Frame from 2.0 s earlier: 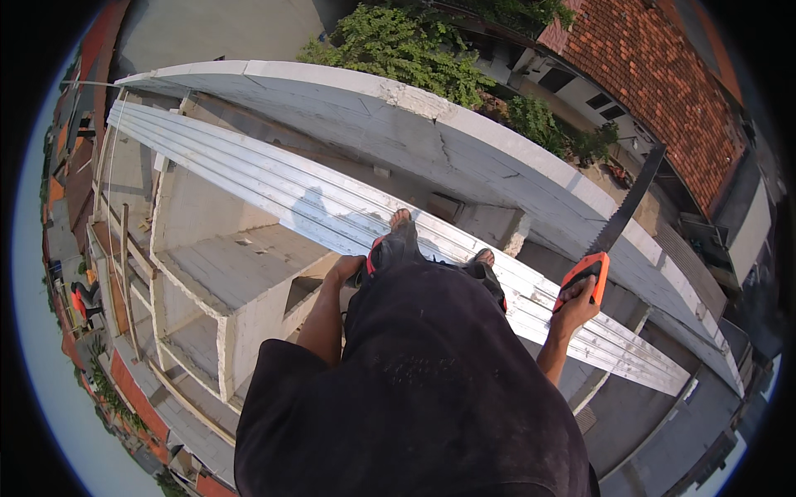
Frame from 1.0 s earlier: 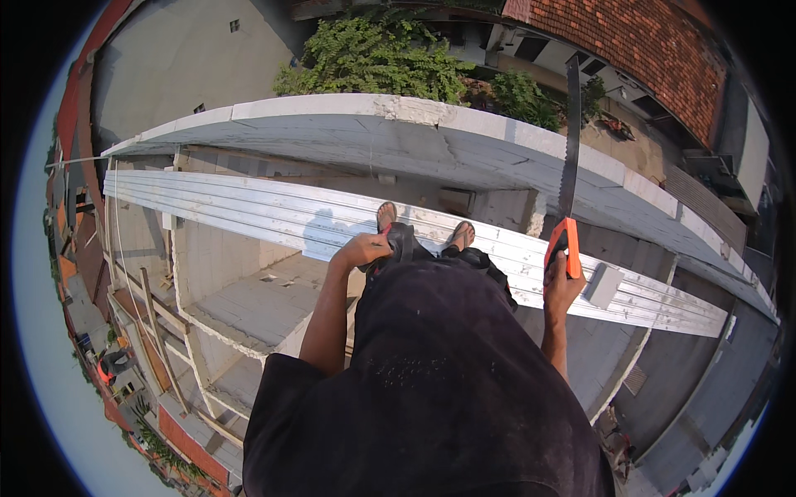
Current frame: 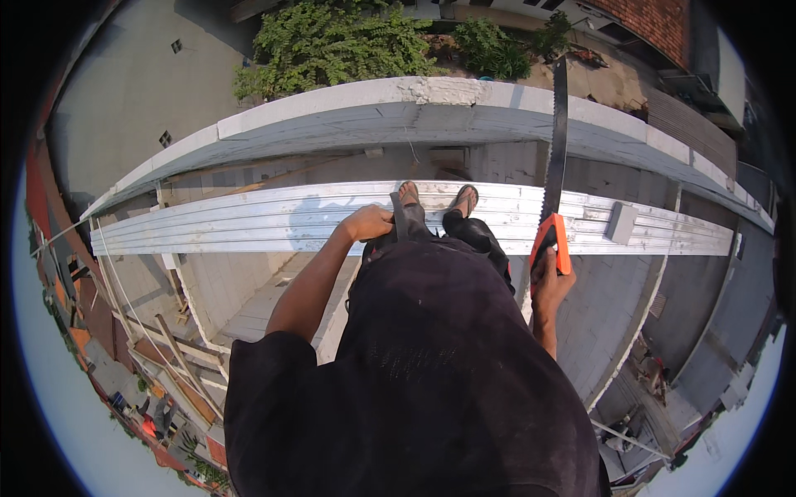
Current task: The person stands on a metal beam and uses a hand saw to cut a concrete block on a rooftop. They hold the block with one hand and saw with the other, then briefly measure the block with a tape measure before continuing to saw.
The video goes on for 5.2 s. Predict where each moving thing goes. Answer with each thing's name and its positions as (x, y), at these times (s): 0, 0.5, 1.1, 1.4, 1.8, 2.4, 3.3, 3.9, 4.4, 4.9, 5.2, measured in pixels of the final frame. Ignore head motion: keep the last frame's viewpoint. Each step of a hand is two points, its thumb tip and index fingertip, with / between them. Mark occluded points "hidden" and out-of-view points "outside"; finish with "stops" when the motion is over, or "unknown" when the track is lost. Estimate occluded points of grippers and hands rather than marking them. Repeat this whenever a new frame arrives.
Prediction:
hand saw with orange handle: (555, 180) (552, 158) (540, 152) (539, 156) (557, 160) (550, 148) (502, 146) (499, 156) (501, 152) (536, 189) (583, 244)
left hand: (390, 230)/(392, 226) (389, 211)/(392, 215) (396, 211)/(399, 217) (402, 211)/(404, 216) (416, 238)/(412, 230) (380, 215)/(386, 215) (355, 209)/(359, 203) (331, 214)/(340, 207) (337, 196)/(336, 194) (347, 198)/(340, 198) (344, 209)/(351, 194)
right hand: (550, 247)/(543, 262) (555, 225)/(552, 239) (547, 224)/(544, 234) (550, 223)/(547, 228) (563, 224)/(561, 226) (555, 213)/(550, 229) (512, 218)/(508, 232) (492, 231)/(488, 233) (489, 225)/(491, 223) (503, 259)/(497, 262) (546, 284)/(534, 286)

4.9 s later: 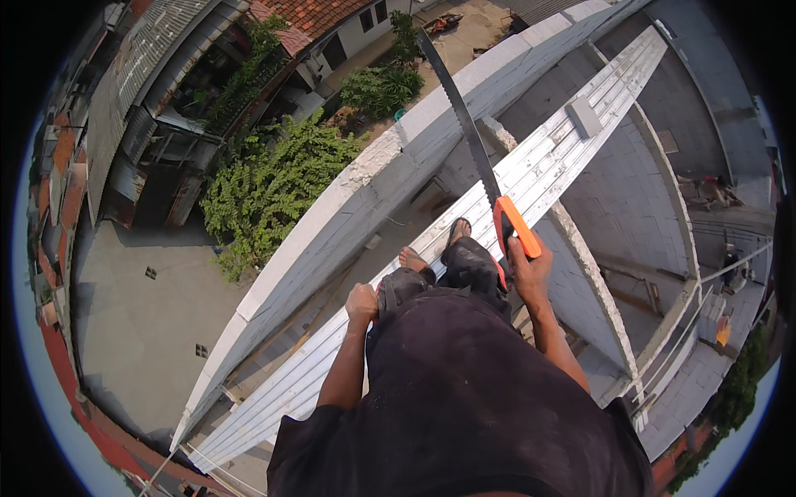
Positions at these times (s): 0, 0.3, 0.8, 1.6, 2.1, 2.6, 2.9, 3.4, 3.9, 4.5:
hand saw with orange handle: (485, 168) (555, 168) (544, 175) (413, 145) (410, 143) (417, 149) (427, 160) (410, 141) (415, 142) (422, 153)
left hand: (376, 293)/(371, 297) (380, 303)/(376, 288) (382, 258)/(383, 257) (397, 161)/(368, 140) stops
right hand: (510, 238)/(510, 243) (558, 222)/(552, 232) (555, 236)/(552, 240) (444, 177)/(448, 176) (443, 178)/(447, 173) (450, 185)/(452, 178) (461, 194)/(462, 189) (436, 169)/(440, 166) (442, 172)/(446, 170) (450, 185)/(456, 184)

